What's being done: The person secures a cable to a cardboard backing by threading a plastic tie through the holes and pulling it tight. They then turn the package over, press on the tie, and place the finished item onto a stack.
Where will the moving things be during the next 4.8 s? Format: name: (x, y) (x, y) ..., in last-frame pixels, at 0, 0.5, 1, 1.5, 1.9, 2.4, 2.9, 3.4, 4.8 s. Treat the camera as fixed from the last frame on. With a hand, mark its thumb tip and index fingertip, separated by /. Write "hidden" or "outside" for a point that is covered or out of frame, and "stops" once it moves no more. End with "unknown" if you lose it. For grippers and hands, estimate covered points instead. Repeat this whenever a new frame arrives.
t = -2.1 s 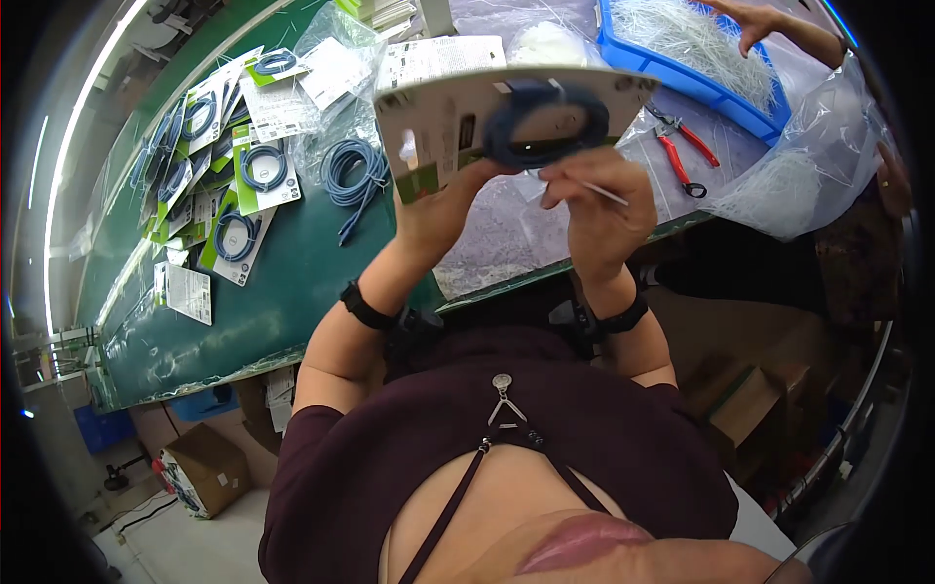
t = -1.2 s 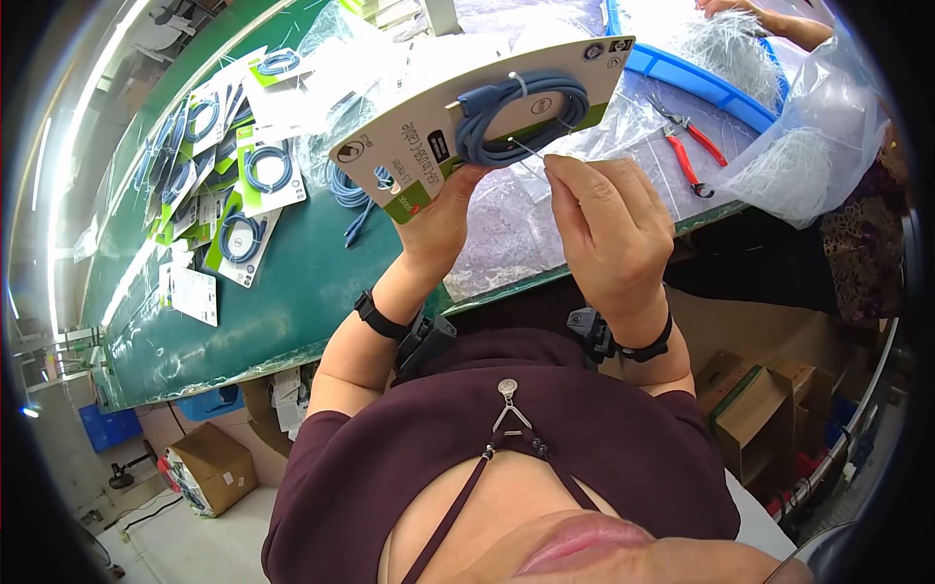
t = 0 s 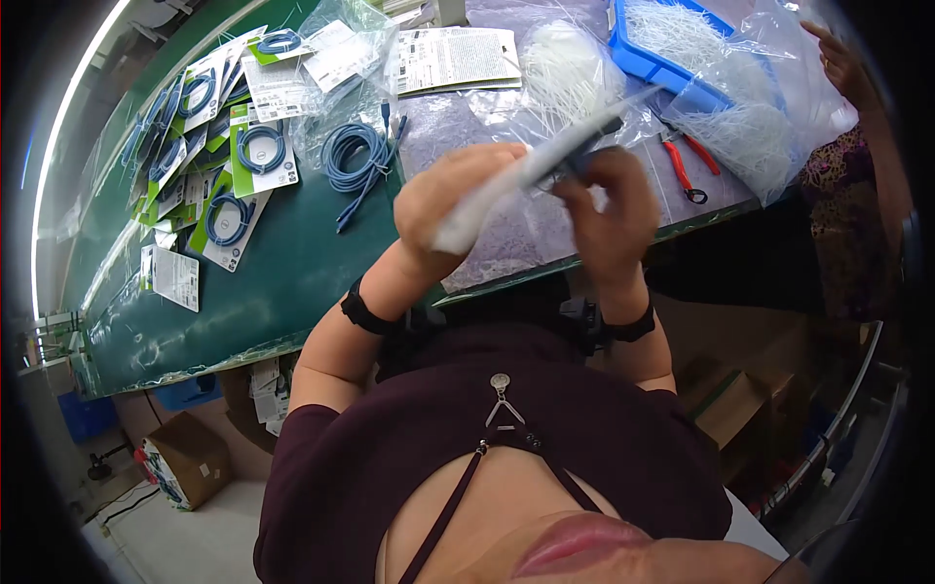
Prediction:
green and white card with blue cable attached: (538, 164) (536, 133) (515, 108) (479, 97) (491, 111) (491, 88) (494, 82) (483, 85) (463, 65)
white plastic zip tie: (538, 177) (534, 185) (530, 145) (503, 130) (522, 144) (498, 120) (503, 111) (491, 110) (518, 63)
left hand: (506, 190)/(506, 165) (491, 164)/(501, 132) (484, 141)/(502, 126) (470, 137)/(475, 112) (476, 149)/(477, 120) (497, 147)/(475, 121) (491, 119)/(375, 56) (494, 116)/(380, 51) (496, 113)/(499, 95)
right hand: (584, 174)/(602, 152) (551, 162)/(571, 116) (535, 159)/(547, 119) (590, 119)/(611, 81) (553, 113)/(599, 54) (550, 103)/(614, 51) (545, 99)/(626, 46) (532, 108)/(607, 58) (521, 96)/(520, 74)

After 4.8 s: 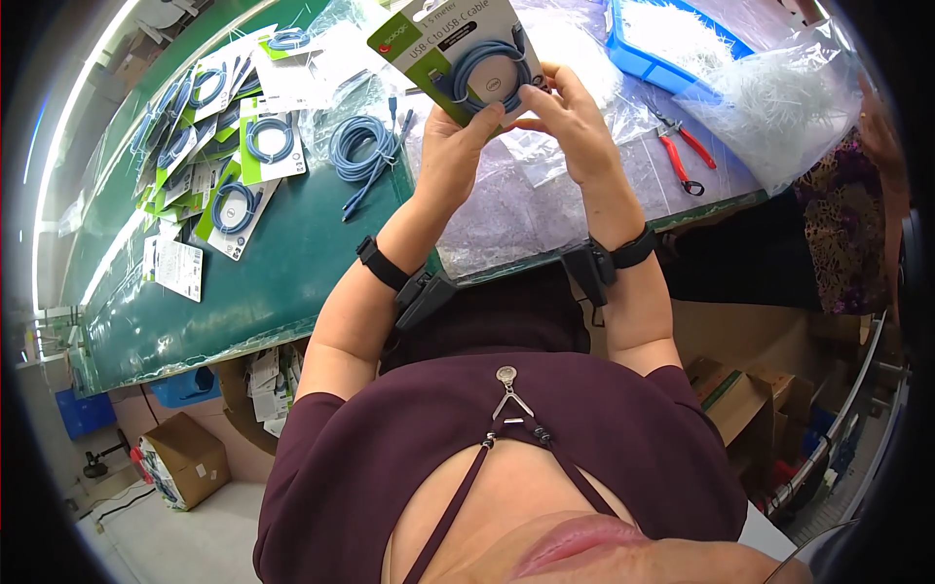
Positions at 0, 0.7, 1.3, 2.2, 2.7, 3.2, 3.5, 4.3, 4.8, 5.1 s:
green and white card with blue cable attached: (467, 58) (447, 82) (474, 86) (453, 79) (471, 87) (467, 80) (528, 118) (507, 106) (459, 75) (568, 143)
white plastic zip tie: (519, 57) hidden hidden hidden hidden (510, 67) hidden hidden (512, 67) (511, 82)
white plastic zip tie: hidden hidden (564, 163) (482, 120) (518, 120) hidden hidden hidden hidden hidden
left hand: (499, 104)/(501, 87) (461, 107)/(461, 94) (456, 103)/(477, 101) (439, 117)/(450, 108) (448, 108)/(491, 103) (484, 117)/(483, 98) (504, 143)/(508, 119) (482, 137)/(479, 114) (477, 116)/(474, 92) (496, 145)/(499, 112)
right hand: (522, 87)/(521, 68) (572, 143)/(571, 138) (558, 152)/(555, 141) (503, 128)/(505, 121) (513, 125)/(509, 110) (561, 120)/(573, 84) (514, 120)/(536, 86) (505, 108)/(503, 83) (531, 157)/(515, 144) (535, 179)/(534, 137)

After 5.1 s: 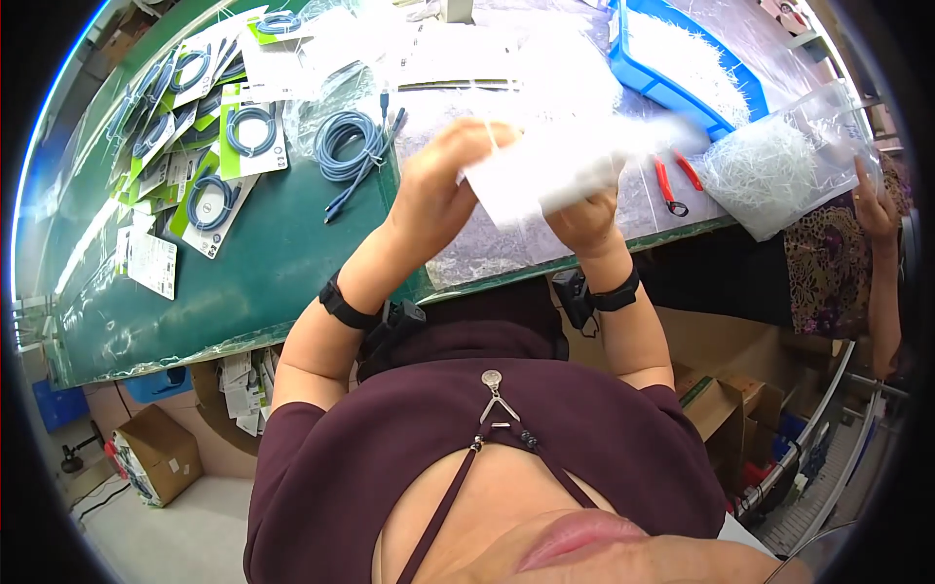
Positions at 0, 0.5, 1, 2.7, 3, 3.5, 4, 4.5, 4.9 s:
green and white card with blue cable attached: (570, 164) (603, 223) (604, 255) (519, 70) (528, 73) (590, 125) (623, 228) (514, 116) (509, 122)
white plastic zip tie: (518, 94) (515, 125) (499, 158) (560, 81) (533, 97) (490, 125) (508, 157) (567, 124) (561, 121)
white plastic zip tie: hidden hidden hidden (537, 130) (532, 131) (529, 152) (526, 173) (523, 194) (521, 183)
left hand: (495, 159)/(502, 125) (509, 171)/(543, 146) (516, 185)/(553, 162) (499, 129)/(496, 106) (497, 138)/(491, 120) (493, 147)/(502, 118) (507, 174)/(534, 154) (487, 165)/(496, 131) (484, 162)/(495, 126)
right hand: (532, 196)/(535, 153) (606, 207)/(598, 151) (607, 225)/(604, 153) (562, 154)/(563, 144) (553, 155)/(552, 145) (544, 160)/(548, 149) (537, 166)/(544, 140) (544, 157)/(550, 132) (546, 153)/(558, 112)

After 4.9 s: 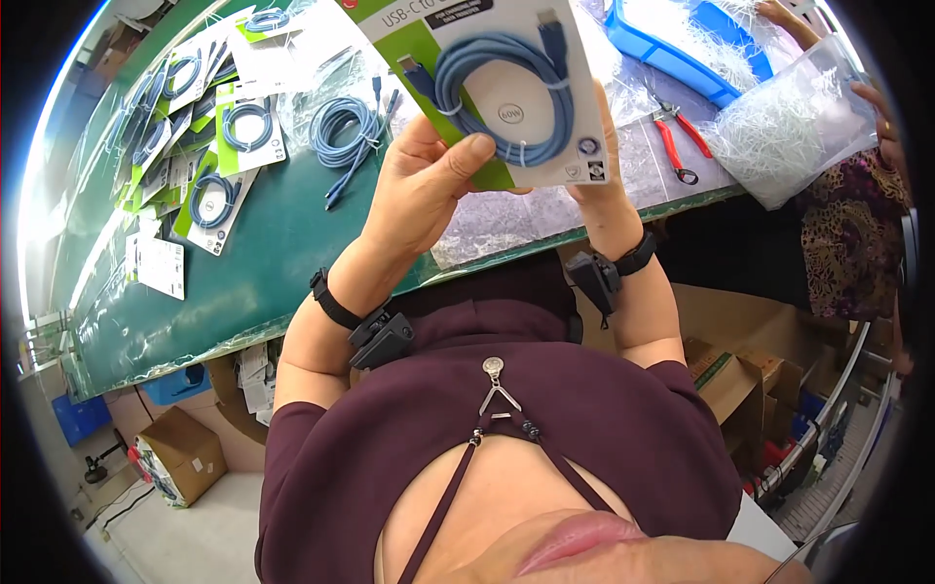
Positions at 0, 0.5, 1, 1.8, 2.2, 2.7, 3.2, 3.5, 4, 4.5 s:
green and white card with blue cable attached: (489, 80) (470, 66) (447, 70) (214, 35) (184, 71) stops
coiled blue cable: (345, 128) (345, 128) (345, 128) (345, 128) (345, 128) (316, 113) (416, 48) (434, 61) (456, 71) (451, 94)
white plastic zip tie: (557, 85) (511, 56) hidden hidden hidden hidden hidden hidden hidden hidden
white plastic zip tie: (522, 153) (495, 130) hidden hidden hidden hidden hidden hidden hidden hidden
left hand: (478, 131)/(488, 95) (458, 112)/(479, 94) (437, 110)/(449, 89) (204, 45)/(187, 43) (298, 57)/(291, 42) (310, 97)/(300, 95) (395, 123)/(395, 101) (372, 81)/(418, 65) (380, 71)/(427, 76) (421, 70)/(422, 106)
right hand: (546, 121)/(555, 78) (522, 117)/(521, 84) (492, 116)/(486, 93) (490, 108)/(491, 103) (489, 109)/(490, 104) (417, 67)/(419, 61) (451, 47)/(425, 48) (484, 60)/(452, 56) (502, 69)/(470, 66) (491, 84)/(460, 87)

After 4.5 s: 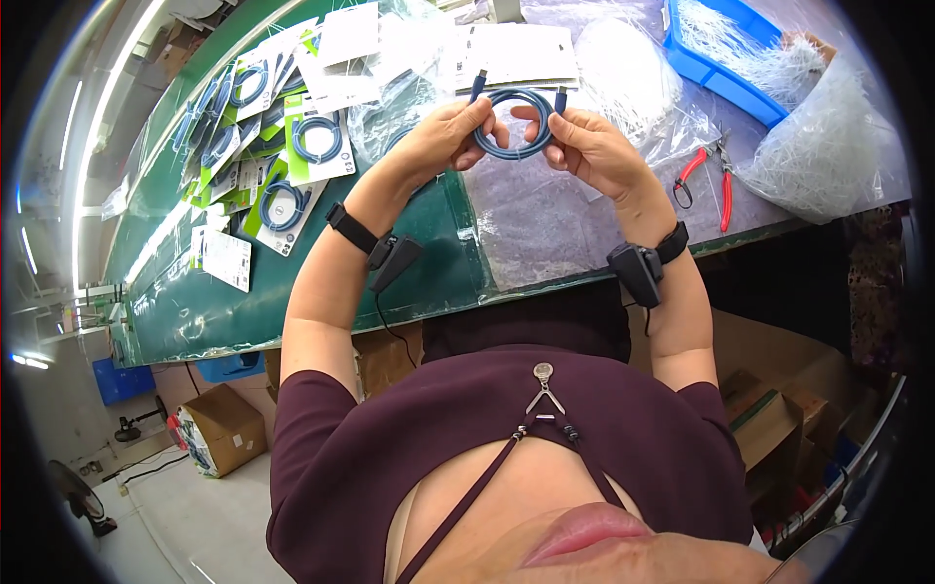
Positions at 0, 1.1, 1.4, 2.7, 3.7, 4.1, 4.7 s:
coiled blue cable: (514, 123) (547, 84) (566, 71) (636, 67) (552, 96) (544, 114) (527, 133)
green and white backing card: (517, 53) (517, 53) (503, 55) (488, 274) (497, 104) (506, 120) (500, 134)
left hand: (485, 99)/(487, 134) (494, 65)/(513, 88) (507, 109)/(489, 71) (439, 299)/(445, 281) (519, 158)/(511, 144) (522, 143)/(523, 143) (509, 154)/(510, 147)
right hand: (552, 115)/(523, 115) (583, 89)/(558, 89) (604, 84)/(581, 78) (676, 99)/(649, 84) (586, 122)/(567, 119) (578, 138)/(564, 134) (564, 167)/(551, 144)

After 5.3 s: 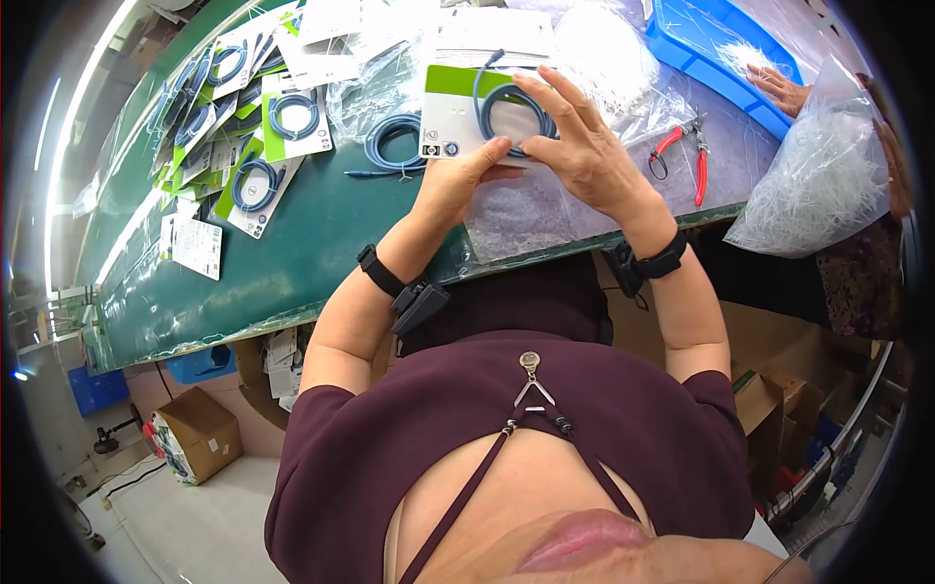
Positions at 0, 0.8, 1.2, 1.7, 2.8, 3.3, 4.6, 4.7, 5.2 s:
coiled blue cable: (516, 117) (527, 119) (530, 108) (511, 114) (481, 102) (470, 33) (505, 49) (511, 54) (530, 66)
green and white backing card: (500, 114) (510, 113) (519, 117) (512, 120) (492, 106) (500, 40) (535, 53) (535, 57) (552, 72)
white plastic zip tie: hidden hidden hidden hidden hidden (619, 131) (546, 104) hidden hidden
left hand: (504, 138)/(498, 115) (494, 133)/(504, 118) (502, 137)/(513, 121) (511, 141)/(514, 119) (474, 125)/(470, 107) (458, 57)/(478, 48) (494, 67)/(520, 62) (498, 72)/(520, 66) (516, 90)/(532, 90)
right hand: (545, 143)/(543, 141) (550, 150)/(551, 139) (558, 142)/(550, 130) (538, 150)/(528, 140) (594, 135)/(612, 120) (630, 132)/(636, 128) (550, 107)/(551, 95) (545, 105)/(548, 93) (557, 110)/(565, 93)

